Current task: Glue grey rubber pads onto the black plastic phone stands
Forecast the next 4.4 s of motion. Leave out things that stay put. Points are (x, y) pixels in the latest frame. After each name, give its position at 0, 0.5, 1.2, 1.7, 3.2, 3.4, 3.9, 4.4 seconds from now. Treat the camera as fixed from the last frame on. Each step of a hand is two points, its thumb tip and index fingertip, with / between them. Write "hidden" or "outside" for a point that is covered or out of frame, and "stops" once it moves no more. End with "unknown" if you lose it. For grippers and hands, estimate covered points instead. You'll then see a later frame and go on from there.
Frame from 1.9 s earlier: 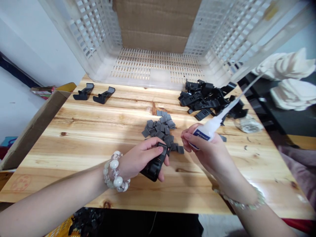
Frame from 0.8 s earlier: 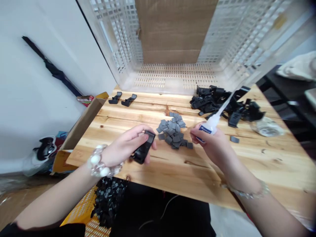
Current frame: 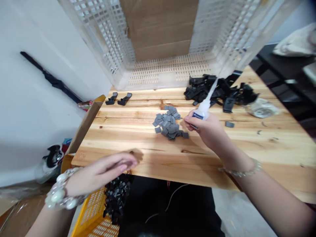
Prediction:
white glue bottle with long nozzle: (201, 112) (209, 105) (225, 99) (182, 131) (191, 122) (189, 123) (185, 122) (181, 128)
black plastic phone stand: (229, 105) (229, 105) (205, 105) (169, 144) (158, 133) (157, 135) (161, 136) (163, 140)
grey rubber pad: hidden hidden hidden hidden (175, 132) (173, 133) (170, 130) (166, 132)
left hand: (128, 165)/(139, 162) (168, 123)/(166, 124) (161, 125)/(162, 126) (166, 138)/(169, 140) (167, 126)/(163, 132) (164, 125)/(165, 131) (165, 133)/(167, 126) (167, 136)/(172, 128)
right hand: (184, 119)/(192, 121) (195, 111)/(201, 111) (203, 106)/(213, 106) (170, 146)/(174, 140) (174, 134)/(176, 129) (172, 134)/(174, 131) (170, 128)/(172, 129) (168, 132)/(171, 132)

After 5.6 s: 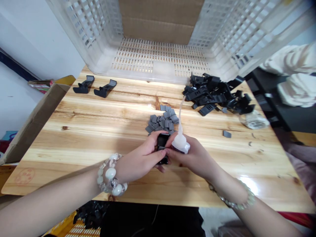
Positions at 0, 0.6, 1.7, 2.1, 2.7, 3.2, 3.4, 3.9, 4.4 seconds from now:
white glue bottle with long nozzle: (181, 143) (211, 116) (234, 123) (235, 123) (235, 124) (239, 124) (237, 124) (244, 125) (249, 128)
black plastic phone stand: (162, 147) (160, 142) (165, 152) stops
grey rubber pad: (161, 149) (160, 139) (166, 146) stops
left hand: (169, 149)/(170, 134) (166, 139)/(169, 141) (171, 152)/(173, 155) (172, 153)/(174, 156) (170, 153)/(174, 156) (173, 153)/(174, 155) (173, 152)/(174, 155) (172, 150)/(172, 156) (171, 151)/(172, 156)
right hand: (163, 152)/(169, 150) (202, 119)/(199, 113) (226, 121)/(230, 118) (226, 120)/(232, 118) (226, 121)/(233, 119) (229, 122)/(235, 120) (228, 121)/(235, 120) (232, 122)/(241, 120) (235, 125)/(244, 121)

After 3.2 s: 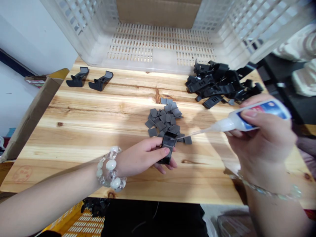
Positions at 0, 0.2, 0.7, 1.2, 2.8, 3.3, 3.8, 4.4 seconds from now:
white glue bottle with long nozzle: (253, 117) (251, 117) (260, 118) (267, 122) hidden hidden hidden (193, 136)
black plastic phone stand: (167, 149) (166, 148) (165, 150) (165, 150) (154, 158) (157, 156) (156, 143) (169, 144)
grey rubber pad: (168, 142) (168, 142) (167, 143) (166, 143) hidden hidden hidden (173, 138)
left hand: (175, 150)/(176, 152) (174, 149)/(176, 152) (173, 147)/(174, 153) (172, 148)/(173, 153) (176, 144)/(164, 149) (177, 142)/(168, 143) (172, 141)/(168, 145) (175, 153)/(175, 151)
right hand: (241, 115)/(249, 112) (240, 114)/(249, 112) (245, 114)/(256, 112) (249, 118)/(261, 113) unknown

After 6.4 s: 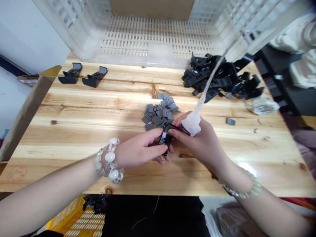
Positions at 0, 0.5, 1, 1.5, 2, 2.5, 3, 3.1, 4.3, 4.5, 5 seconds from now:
white glue bottle with long nozzle: (192, 124) (208, 119) (226, 108) (219, 111) (226, 108) (200, 117) (190, 128) (195, 124) (196, 127) stops
black plastic phone stand: (166, 140) (158, 131) (119, 82) stops
black plastic phone stand: hidden hidden hidden hidden (195, 81) (168, 73) (140, 113) (140, 118) (161, 133) (161, 133) (157, 131)
grey rubber pad: (169, 130) (162, 123) (123, 74) (129, 76) stops
grey rubber pad: hidden hidden hidden hidden hidden hidden hidden hidden (174, 140) (174, 140) (169, 135)
left hand: (170, 147)/(171, 146) (160, 129)/(163, 131) (121, 77)/(119, 73) (190, 79)/(189, 74) (200, 91)/(194, 87) (168, 78)/(168, 70) (143, 98)/(144, 99) (147, 102)/(148, 105) (173, 141)/(171, 139) (173, 142)/(172, 143) (171, 138)/(168, 138)
right hand: (170, 131)/(178, 127) (181, 123)/(188, 122) (203, 110)/(205, 116) (203, 114)/(206, 116) (207, 109)/(211, 112) (194, 124)/(192, 123) (189, 135)/(183, 132) (188, 135)/(185, 131) (175, 138)/(177, 135) (174, 138)/(175, 136) (174, 138)/(175, 132)

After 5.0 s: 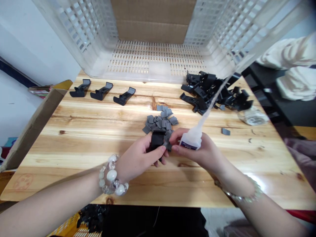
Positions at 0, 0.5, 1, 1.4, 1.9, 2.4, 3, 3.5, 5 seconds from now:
white glue bottle with long nozzle: (192, 139) (197, 139) (197, 140) (195, 140) (198, 138) (193, 137) (184, 144) (208, 122) (236, 124)
black plastic phone stand: (157, 142) (156, 145) (154, 153) (155, 153) (157, 148) (160, 148) (161, 148) (160, 149) (163, 164)
grey rubber pad: (167, 145) (168, 145) (170, 148) (171, 150) (172, 146) (169, 148) (167, 151) (161, 147) (165, 158)
left hand: (170, 148)/(167, 147) (167, 147)/(168, 155) (166, 148)/(166, 172) (167, 150)/(168, 172) (169, 148)/(170, 151) (173, 160)/(174, 141) (173, 154)/(176, 145) (170, 147)/(172, 152) (174, 166)/(171, 173)
right hand: (171, 148)/(173, 142) (174, 151)/(172, 142) (175, 152)/(174, 143) (174, 154)/(175, 147) (175, 147)/(177, 144) (172, 145)/(174, 144) (166, 152)/(172, 150) (195, 126)/(194, 119) (222, 119)/(226, 118)

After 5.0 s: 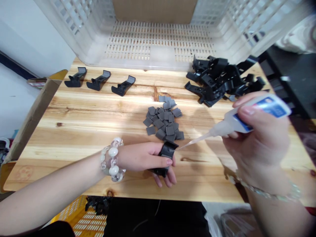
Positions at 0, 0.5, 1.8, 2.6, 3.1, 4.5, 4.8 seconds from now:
white glue bottle with long nozzle: (254, 115) (258, 115) (265, 124) (235, 101) (199, 133) (196, 138) (193, 139)
black plastic phone stand: (164, 159) (164, 159) (162, 158) (165, 148) (165, 144) (169, 150) (169, 150)
grey rubber pad: (167, 153) (167, 153) (165, 150) (167, 144) (168, 144) (174, 138) (173, 137)
left hand: (177, 162)/(174, 168) (179, 162)/(174, 168) (177, 159)/(174, 161) (175, 151)/(178, 151) (171, 149)/(179, 150) (179, 152)/(182, 156) (177, 151)/(180, 155)
right hand: (237, 109)/(242, 108) (240, 108)/(245, 109) (256, 109)/(253, 117) (237, 102)/(240, 100) (178, 142)/(181, 135) (179, 138)/(182, 139) (178, 139)/(181, 138)

